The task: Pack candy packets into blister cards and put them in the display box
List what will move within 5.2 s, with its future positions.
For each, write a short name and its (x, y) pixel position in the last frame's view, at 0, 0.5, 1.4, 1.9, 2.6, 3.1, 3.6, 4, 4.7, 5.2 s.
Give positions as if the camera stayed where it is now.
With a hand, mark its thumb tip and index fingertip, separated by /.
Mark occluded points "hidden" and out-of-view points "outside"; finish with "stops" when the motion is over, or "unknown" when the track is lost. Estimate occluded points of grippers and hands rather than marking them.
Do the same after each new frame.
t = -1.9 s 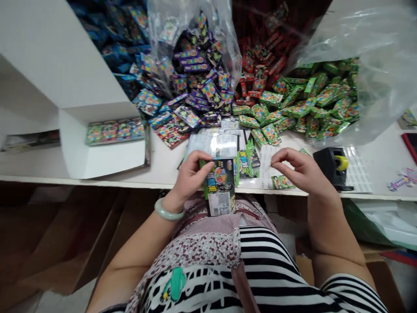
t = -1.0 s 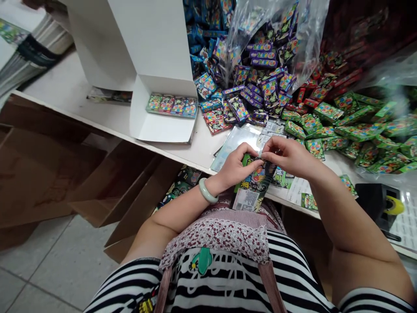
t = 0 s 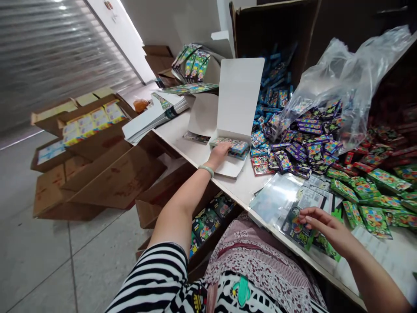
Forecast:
printed candy blister card: (274, 197) (275, 195) (278, 194) (307, 202) (305, 212) (310, 202) (309, 201) (310, 211) (310, 235) (309, 238)
left hand: (228, 151)/(234, 147) (267, 194)/(264, 182) (274, 189)/(268, 186) (289, 196)/(286, 182) (283, 201)/(284, 203) (283, 192)/(288, 188) (296, 196)/(295, 194) (293, 212)/(292, 202) (296, 218)/(295, 196) (295, 208)/(294, 197)
right hand: (304, 216)/(300, 215) (295, 198)/(295, 196) (307, 203)/(304, 202) (307, 200)/(300, 204) (304, 212)/(298, 209) (319, 199)/(310, 193) (312, 203)/(317, 211) (306, 229)/(306, 221) (323, 229)/(325, 212) (323, 221)/(326, 213)

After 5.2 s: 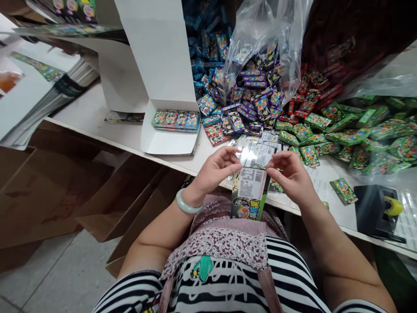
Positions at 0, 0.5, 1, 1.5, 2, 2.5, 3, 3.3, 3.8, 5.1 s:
printed candy blister card: (251, 188) (249, 188) (246, 193) (250, 192) (251, 190) (257, 192) (251, 190) (248, 189) (250, 190) (241, 161)
left hand: (243, 166)/(242, 156) (249, 163)/(243, 164) (243, 175)/(241, 173) (249, 170)/(248, 169) (246, 164)/(244, 164) (253, 167)/(251, 166) (250, 167)/(250, 168) (249, 164)/(248, 167) (253, 168)/(247, 164) (262, 162)/(262, 160)
right hand: (267, 169)/(268, 162) (261, 167)/(263, 167) (260, 179)/(260, 178) (264, 174)/(261, 174) (321, 171)/(317, 168) (322, 181)/(320, 182) (255, 162)/(257, 166) (252, 161)/(255, 165) (251, 164)/(253, 164) (277, 162)/(267, 152)

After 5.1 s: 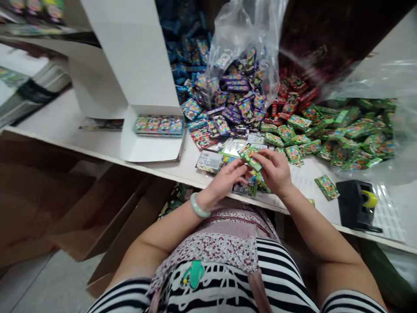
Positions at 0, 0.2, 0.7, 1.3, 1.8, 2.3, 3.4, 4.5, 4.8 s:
printed candy blister card: (225, 165) (218, 165) (217, 165) (218, 166) (224, 164) (219, 165) (225, 174) (212, 160) (214, 165)
green candy packet: (251, 156) (233, 163) (245, 171) (245, 179) (265, 160) (254, 164) (252, 176) hidden hidden
red candy packet: hidden hidden hidden hidden hidden hidden hidden (278, 122) (264, 143)
left hand: (245, 165)/(246, 163) (235, 163)/(235, 163) (236, 174)/(234, 168) (235, 167)/(230, 162) (227, 184)/(233, 151) (226, 182)/(230, 152) (230, 191)/(234, 158) (221, 175)/(217, 144) (222, 181)/(219, 149)
right hand: (262, 164)/(251, 155) (243, 181)/(237, 161) (240, 180)/(240, 154) (236, 195)/(234, 162) (258, 172)/(264, 149) (252, 175)/(250, 155) (246, 187)/(241, 161) (282, 115)/(283, 121) (267, 139)/(273, 139)

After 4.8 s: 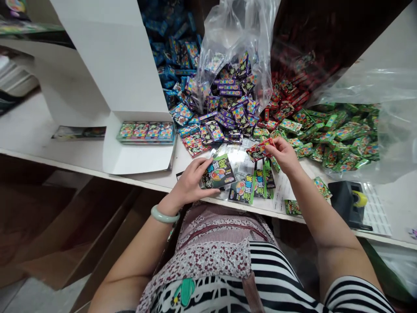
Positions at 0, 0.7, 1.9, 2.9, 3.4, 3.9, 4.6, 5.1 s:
printed candy blister card: (210, 175) (211, 176) (216, 181) (215, 179) (204, 173) (212, 173) (202, 173) (211, 178)
red candy packet: (260, 150) (242, 154) (247, 177) hidden hidden hidden hidden hidden
purple candy packet: hidden hidden hidden hidden (250, 107) (255, 157) (244, 165) (248, 164)
left hand: (219, 191)/(215, 158) (219, 192)/(214, 159) (224, 201)/(224, 166) (224, 193)/(217, 160) (216, 189)/(207, 156) (221, 189)/(213, 155) (214, 189)/(203, 156) (218, 195)/(214, 160)
right hand: (263, 146)/(269, 146) (239, 154)/(241, 149) (252, 189)/(240, 176) (240, 155)/(236, 146) (243, 116)/(247, 102) (252, 155)/(254, 141) (247, 179)/(243, 159) (250, 176)/(246, 155)

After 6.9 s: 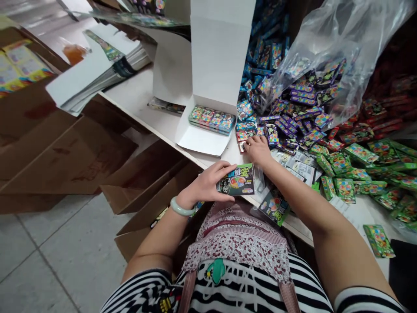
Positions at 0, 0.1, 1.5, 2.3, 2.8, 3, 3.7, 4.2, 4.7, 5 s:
printed candy blister card: (229, 181) (224, 179) (215, 171) (252, 177) (257, 184) (259, 185) (284, 198) (281, 213) (284, 215) (285, 215)
blue candy packet: hidden hidden (267, 135) (289, 174) (287, 190) (284, 189) hidden hidden hidden hidden
left hand: (234, 201)/(240, 165) (228, 199)/(232, 164) (220, 191)/(220, 155) (253, 194)/(261, 161) (256, 204)/(269, 171) (259, 204)/(268, 170) (279, 185)/(276, 160) (280, 185)/(280, 186) (285, 190)/(283, 188) (289, 186)/(284, 185)
right hand: (245, 150)/(242, 147) (245, 154)/(239, 152) (268, 141)/(268, 136) (286, 180)/(290, 162) (285, 201)/(278, 181) (279, 202)/(280, 171) (305, 186)/(317, 171) (305, 193)/(300, 189) (303, 197)/(305, 197) (302, 191)/(304, 189)

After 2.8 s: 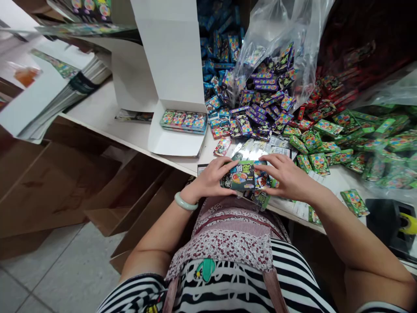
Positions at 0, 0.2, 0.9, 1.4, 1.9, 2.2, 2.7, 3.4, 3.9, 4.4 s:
printed candy blister card: (233, 176) (234, 175) (255, 182) (255, 197) (256, 198) (256, 198) (257, 200) (256, 195) (260, 196) (265, 201)
left hand: (236, 194)/(240, 161) (239, 194)/(240, 160) (248, 171)/(242, 148) (250, 171)/(251, 172) (253, 175)/(252, 173) (257, 170)/(252, 170) (252, 175)/(251, 180) (249, 170)/(248, 167) (254, 170)/(252, 168) (263, 178)/(262, 176)
right hand: (261, 186)/(252, 168) (255, 188)/(249, 158) (273, 167)/(281, 151) (274, 174)/(270, 172) (271, 178)/(274, 177) (267, 172)/(272, 170) (269, 178)/(272, 181) (328, 180)/(325, 176) (324, 189)/(321, 189) (276, 179)/(279, 182)

